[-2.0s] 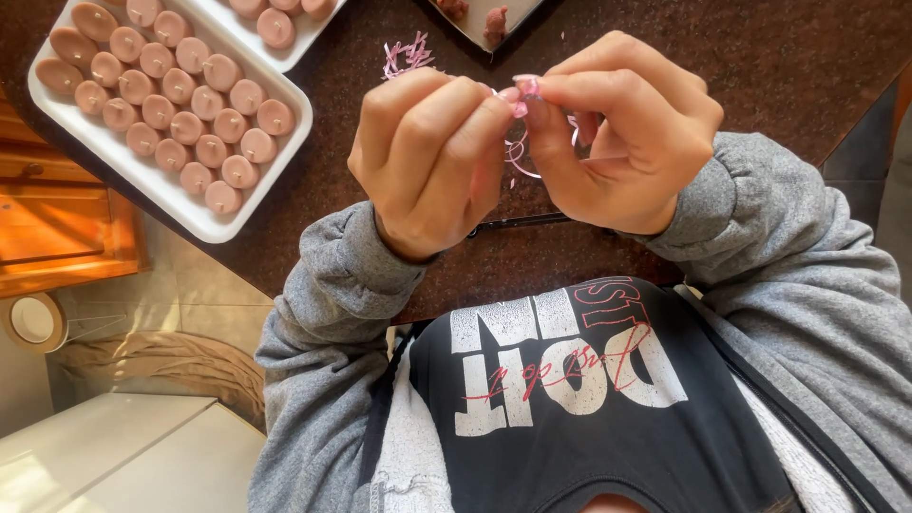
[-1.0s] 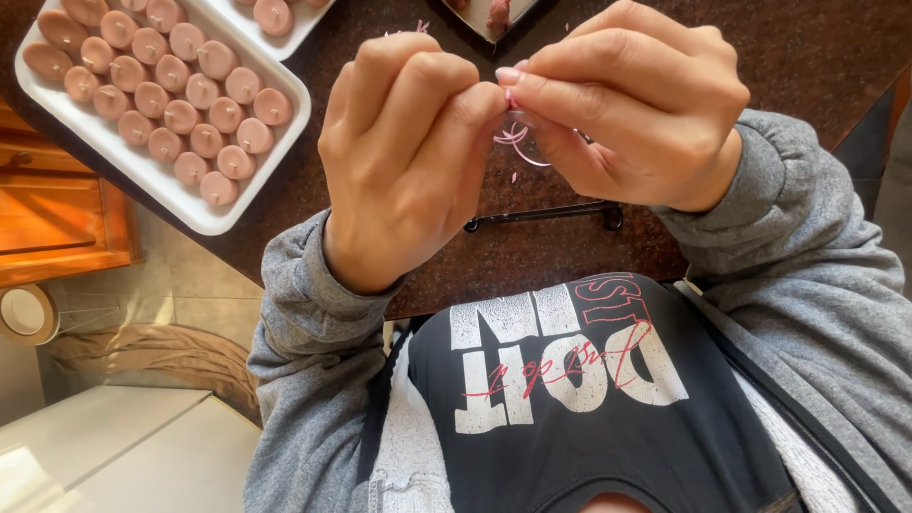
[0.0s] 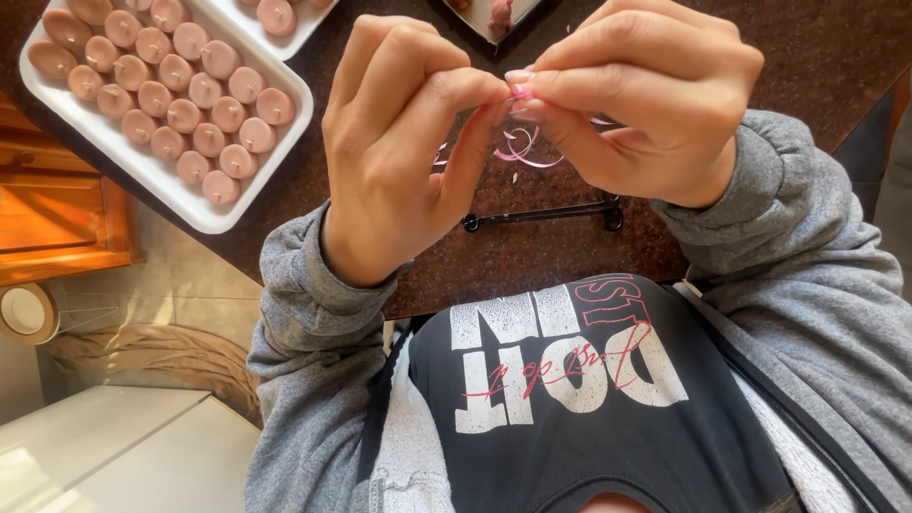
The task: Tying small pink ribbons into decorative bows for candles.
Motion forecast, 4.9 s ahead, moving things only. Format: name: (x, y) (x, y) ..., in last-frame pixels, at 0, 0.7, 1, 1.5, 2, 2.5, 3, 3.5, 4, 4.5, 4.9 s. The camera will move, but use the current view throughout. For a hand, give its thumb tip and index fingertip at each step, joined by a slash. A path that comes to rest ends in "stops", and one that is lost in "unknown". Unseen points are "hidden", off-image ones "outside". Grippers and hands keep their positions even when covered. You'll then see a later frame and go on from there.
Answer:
small pink ribbon bow: (517, 94) (517, 79) (515, 86) (515, 100) (523, 110) (527, 171) (516, 149) (525, 113) (531, 110) (527, 104) (527, 101)
left hand: (499, 88)/(488, 92) (507, 90)/(516, 71) (515, 104)/(513, 77) (511, 114)/(509, 99) (523, 111)/(519, 121) (513, 162)/(521, 161) (521, 152)/(526, 139) (509, 122)/(508, 114) (515, 126)/(515, 121) (507, 110)/(503, 109) (497, 112)/(505, 117)
right hand: (517, 95)/(522, 91) (513, 84)/(519, 87) (515, 90)/(517, 88) (521, 100)/(506, 85) (531, 104)/(523, 96) (551, 174)/(524, 151) (557, 119)/(518, 123) unknown

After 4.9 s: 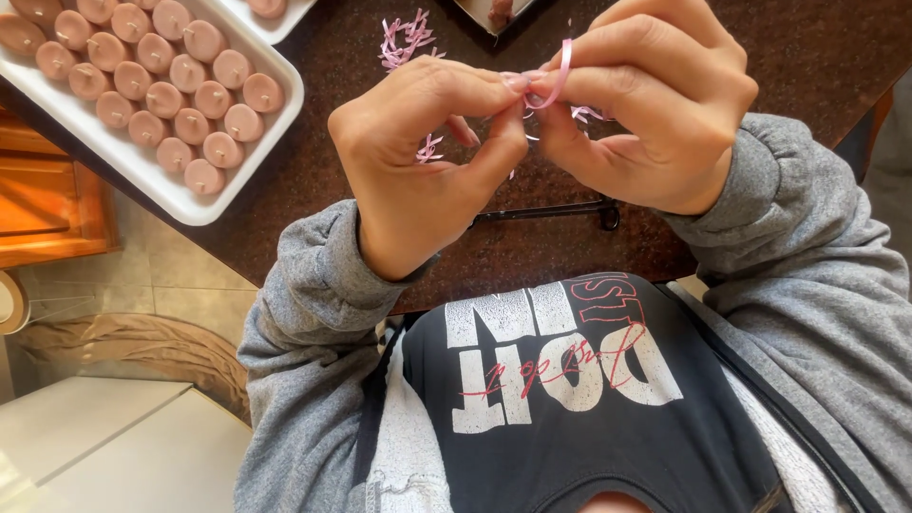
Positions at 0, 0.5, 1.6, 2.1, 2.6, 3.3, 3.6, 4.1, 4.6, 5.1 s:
small pink ribbon bow: (543, 90) (545, 89) (553, 85) (567, 87) (570, 84) (554, 82) (555, 93) (567, 99) (554, 98) (560, 93)
left hand: (512, 101)/(522, 106) (520, 104)/(536, 72) (537, 101)/(545, 102) (520, 111)/(518, 44) (556, 106)/(562, 80) (538, 85)/(543, 73) (541, 96)/(552, 89) (544, 121)/(537, 88) (529, 102)/(529, 93) (538, 109)/(537, 102)
right hand: (535, 84)/(544, 83) (555, 64)/(572, 77) (546, 85)/(559, 92) (563, 70)/(581, 80) (565, 75)/(586, 81) (572, 70)/(570, 78) (577, 77)/(575, 79) (615, 79)/(595, 87) (619, 77)/(586, 81) (549, 88)/(546, 79)

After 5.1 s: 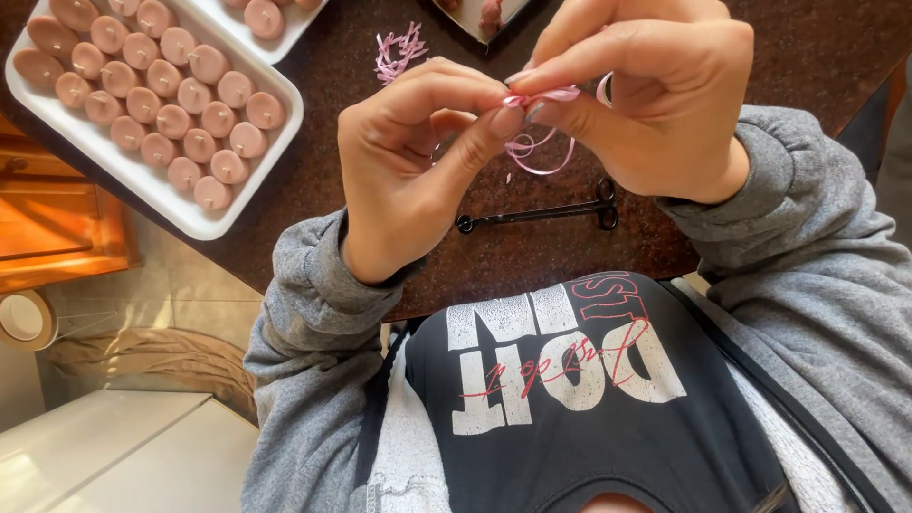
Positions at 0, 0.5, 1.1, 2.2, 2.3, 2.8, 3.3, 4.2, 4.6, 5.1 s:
small pink ribbon bow: (534, 98) (541, 93) (530, 100) (549, 100) (548, 108) (537, 136) (547, 164) (556, 139) stops
left hand: (514, 115)/(512, 108) (519, 109)/(517, 110) (512, 108)/(513, 108) (513, 125)/(536, 103) (510, 146)/(530, 128) (503, 165)/(527, 136) (522, 165)/(517, 157) (537, 155)/(542, 136) (531, 139)/(542, 130) (532, 141)/(535, 135)
right hand: (524, 94)/(522, 85) (552, 79)/(548, 84) (519, 113)/(530, 106) (536, 94)/(554, 105) (534, 98)/(560, 110) (535, 127)/(544, 124) (526, 148)/(553, 155) (567, 135)/(560, 137) (557, 143)/(565, 144) (544, 142)/(557, 139)

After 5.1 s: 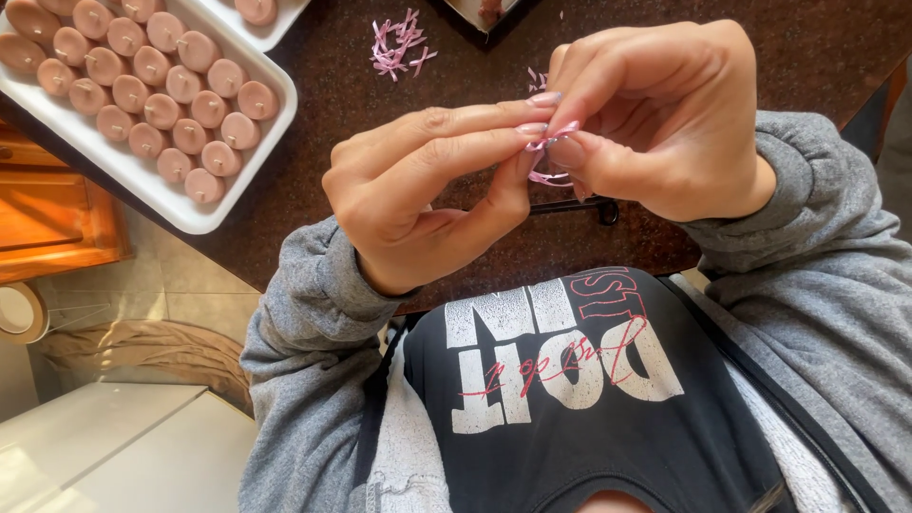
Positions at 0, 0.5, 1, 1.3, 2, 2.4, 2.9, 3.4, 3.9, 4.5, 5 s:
small pink ribbon bow: (549, 141) (547, 134) (530, 124) (536, 123) (537, 107) (511, 106) (509, 94) (514, 94) (518, 91) (527, 99) (540, 76)
left hand: (532, 141)/(535, 136) (544, 154)/(537, 112) (509, 123)/(518, 119) (517, 125)/(522, 126) (514, 134)/(518, 125) (512, 116)/(502, 125) (505, 99)/(497, 92) (497, 101)/(506, 95) (506, 110)/(512, 82) (510, 112)/(515, 114) (524, 131)/(507, 55)
right hand: (544, 141)/(557, 138) (546, 125)/(562, 131) (551, 113)/(564, 62) (537, 131)/(537, 106) (545, 95)/(547, 94) (537, 124)/(521, 87) (507, 83)/(519, 85) (510, 103)/(527, 99) (517, 97)/(532, 97) (521, 105)/(523, 88) (541, 78)/(548, 84)

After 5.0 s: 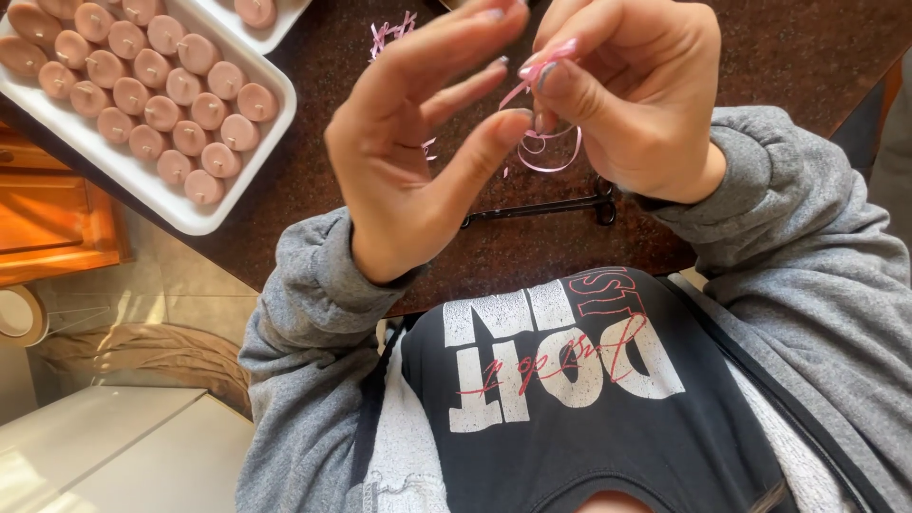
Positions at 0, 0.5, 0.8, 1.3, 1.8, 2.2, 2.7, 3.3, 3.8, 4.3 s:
small pink ribbon bow: (540, 67) (520, 91) (511, 114) (530, 130) (511, 160) (495, 165) (473, 166) (459, 166) (476, 176) (473, 177)
black wick trimmer scissors: (540, 208) (540, 208) (540, 208) (540, 208) (540, 208) (540, 208) (538, 213) (610, 205) (573, 214) (564, 211)
left hand: (523, 121)/(507, 44) (485, 99)/(492, 90) (488, 109)/(498, 112) (527, 153)/(521, 139) (512, 164)/(512, 169) (489, 164)/(494, 164) (472, 163)/(474, 163) (454, 168)/(459, 171) (467, 176)/(473, 186) (470, 175)/(471, 187)
right hand: (540, 69)/(548, 75) (529, 106)/(523, 59) (539, 109)/(543, 102) (538, 119)/(528, 68) (532, 159)/(521, 134) (561, 114)/(566, 83) (613, 206)/(593, 179) (665, 256)/(649, 220) (638, 261)/(604, 216) (626, 256)/(604, 227)

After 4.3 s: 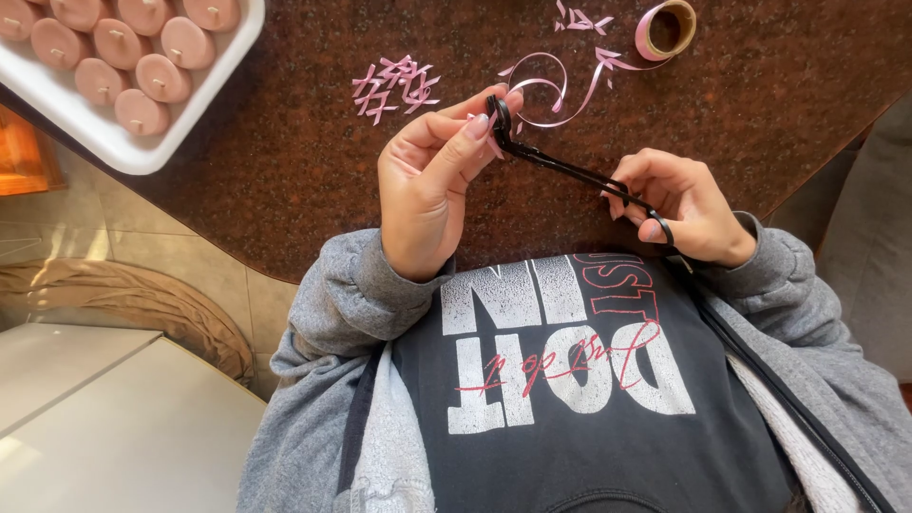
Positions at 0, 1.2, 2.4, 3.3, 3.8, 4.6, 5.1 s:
small pink ribbon bow: (484, 128) (472, 111) (479, 116) (373, 94) (382, 143) (373, 126) (367, 127)
black wick trimmer scissors: (577, 172) (590, 201) (583, 180) (630, 100) (617, 98) (619, 99) (563, 186)
left hand: (481, 125)/(481, 141) (460, 115)/(469, 113) (473, 114)/(485, 113) (380, 104)/(378, 104) (342, 115)/(328, 111) (408, 171)/(376, 132) (423, 198)/(408, 181)
right hand: (642, 232)/(616, 193) (665, 265)/(620, 203) (649, 240)/(629, 203) (670, 155)/(661, 159) (655, 159)/(656, 159) (661, 163)/(662, 162) (606, 220)/(620, 194)

